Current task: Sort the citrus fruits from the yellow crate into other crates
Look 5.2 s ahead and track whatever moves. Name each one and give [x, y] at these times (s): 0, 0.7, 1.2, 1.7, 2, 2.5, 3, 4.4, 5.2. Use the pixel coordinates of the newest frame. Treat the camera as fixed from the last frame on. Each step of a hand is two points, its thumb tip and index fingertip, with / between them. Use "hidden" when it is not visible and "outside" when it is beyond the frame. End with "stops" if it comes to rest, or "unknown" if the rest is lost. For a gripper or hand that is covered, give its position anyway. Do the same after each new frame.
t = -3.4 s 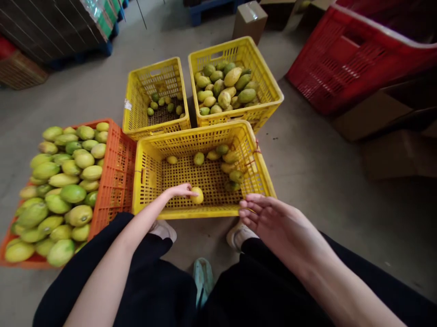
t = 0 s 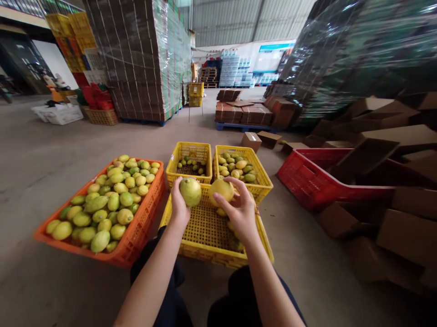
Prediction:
round yellow lemon: [221, 192] [225, 197] [223, 198] [222, 200] [228, 192] [222, 188] [199, 190] [204, 192] [202, 186]
large green-yellow lemon: hidden [193, 191] [193, 192] [195, 194] [203, 195] [206, 196] [220, 196] [226, 194] [227, 195]
right hand: [214, 197]/[222, 182] [231, 190]/[222, 189] [230, 191]/[222, 191] [227, 188]/[227, 188] [223, 187]/[230, 180] [197, 204]/[212, 182] [209, 204]/[224, 183] [216, 199]/[232, 179] [233, 183]/[224, 185]

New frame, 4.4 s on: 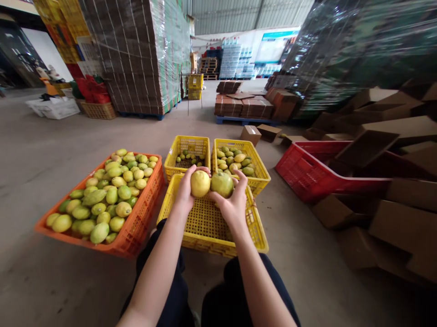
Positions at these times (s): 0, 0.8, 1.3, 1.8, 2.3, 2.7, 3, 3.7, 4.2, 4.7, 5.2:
round yellow lemon: [200, 183] [199, 179] [197, 177] [193, 169] [207, 175] [207, 173] [209, 176] [210, 176] [213, 174] [210, 175] [209, 179]
large green-yellow lemon: [222, 185] [224, 186] [224, 185] [227, 182] [232, 179] [232, 177] [234, 182] [233, 182] [236, 182] [233, 185] [231, 185]
left hand: [194, 166]/[204, 169] [191, 172]/[202, 171] [188, 170]/[199, 169] [202, 170]/[184, 161] [219, 185]/[207, 167] [218, 185]/[203, 164] [209, 178]/[203, 167] [212, 172]/[213, 175] [205, 167]/[210, 170] [205, 169]/[210, 169] [208, 169]/[210, 176]
right hand: [211, 190]/[229, 170] [229, 175]/[220, 176] [232, 178]/[218, 179] [224, 177]/[231, 174] [221, 188]/[238, 170] [222, 188]/[241, 173] [231, 190]/[239, 172] [237, 181]/[232, 180] [243, 178]/[235, 179] [241, 177]/[236, 176] [238, 175]/[233, 177]

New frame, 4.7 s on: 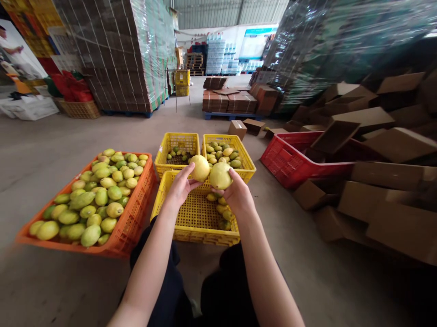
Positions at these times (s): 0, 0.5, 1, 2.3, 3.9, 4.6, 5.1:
round yellow lemon: [199, 168] [198, 172] [197, 167] [182, 178] hidden hidden hidden
large green-yellow lemon: [221, 176] [219, 176] [222, 170] [210, 178] [246, 186] [211, 218] [224, 147]
left hand: [194, 162]/[199, 163] [196, 163]/[200, 169] [208, 178]/[192, 161] [173, 167]/[179, 163] [189, 166]/[188, 167] [184, 205]/[180, 204] [180, 208]/[178, 204]
right hand: [227, 168]/[223, 167] [225, 166]/[220, 168] [216, 178]/[226, 162] [221, 166]/[215, 163] [253, 178]/[249, 174] [211, 208]/[209, 210] [245, 145]/[233, 145]

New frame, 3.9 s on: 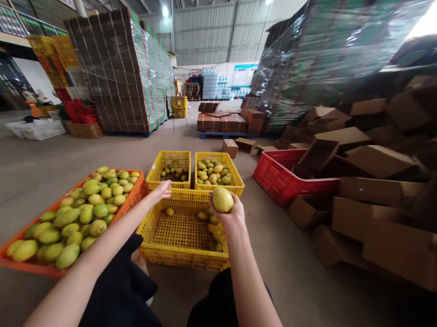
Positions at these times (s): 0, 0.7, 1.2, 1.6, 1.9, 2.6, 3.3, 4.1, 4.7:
large green-yellow lemon: [222, 200] [191, 234] [206, 164] hidden hidden hidden hidden hidden hidden
small yellow lemon: [169, 212] [169, 212] [169, 212] [169, 212] [169, 212] [171, 209] [172, 206] [164, 188] hidden
plump yellow lemon: [203, 215] [203, 215] [203, 215] [203, 215] [203, 215] [201, 214] [192, 218] [184, 191] [179, 196]
left hand: [173, 181]/[173, 183] [166, 221]/[163, 220] [162, 224]/[162, 220] [162, 230]/[162, 227] unknown
right hand: [228, 192]/[223, 188] [192, 224]/[190, 226] [223, 162]/[214, 161] [214, 202]/[213, 201] [210, 210]/[210, 207] [203, 217]/[199, 218] [192, 222]/[189, 216] [177, 200]/[186, 182] [171, 205]/[178, 186]

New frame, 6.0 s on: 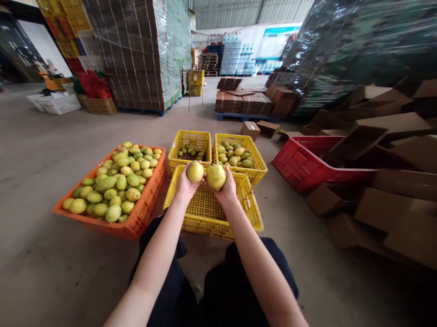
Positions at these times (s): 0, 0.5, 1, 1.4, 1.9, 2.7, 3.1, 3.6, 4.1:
small yellow lemon: [195, 172] [194, 172] [193, 170] [195, 171] [198, 166] [199, 163] [196, 163] [199, 166] [198, 167]
plump yellow lemon: [216, 176] [215, 173] [216, 173] [216, 174] [218, 166] [219, 165] [215, 164] [215, 169] [217, 170]
left hand: [190, 162]/[199, 161] [186, 164]/[197, 163] [185, 165]/[196, 163] [189, 163]/[190, 163] [205, 169]/[194, 161] [198, 161]/[197, 159] [190, 159]/[193, 158] [201, 162]/[195, 162] [190, 159]/[195, 164]
right hand: [224, 165]/[216, 166] [221, 165]/[216, 166] [223, 165]/[212, 166] [219, 165]/[215, 168] [210, 170]/[224, 158] [219, 166]/[222, 163] [221, 166]/[224, 161] [213, 166]/[211, 165] [221, 161]/[215, 164]

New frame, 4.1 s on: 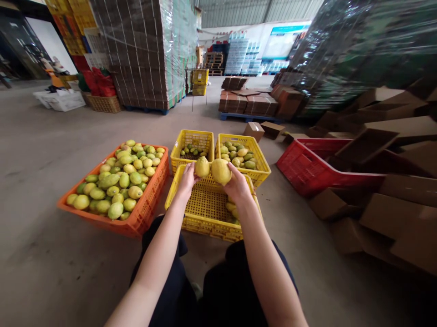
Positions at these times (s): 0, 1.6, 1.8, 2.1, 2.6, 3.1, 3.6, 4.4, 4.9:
plump yellow lemon: [221, 171] [224, 171] [232, 165] [226, 167] [224, 164] [223, 164] [224, 166] [222, 163] [222, 169]
left hand: [194, 159]/[199, 164] [202, 165]/[199, 164] [208, 166]/[198, 157] [210, 169]/[202, 158] [210, 166]/[202, 153] [198, 160]/[199, 159] [207, 162]/[204, 158] [196, 157]/[197, 157] [209, 165]/[208, 163]
right hand: [226, 162]/[219, 165] [229, 164]/[229, 165] [221, 169]/[238, 158] [218, 171]/[233, 159] [217, 169]/[228, 157] [229, 163]/[227, 162] [222, 167]/[222, 163] [229, 164]/[230, 164] [223, 165]/[220, 164]

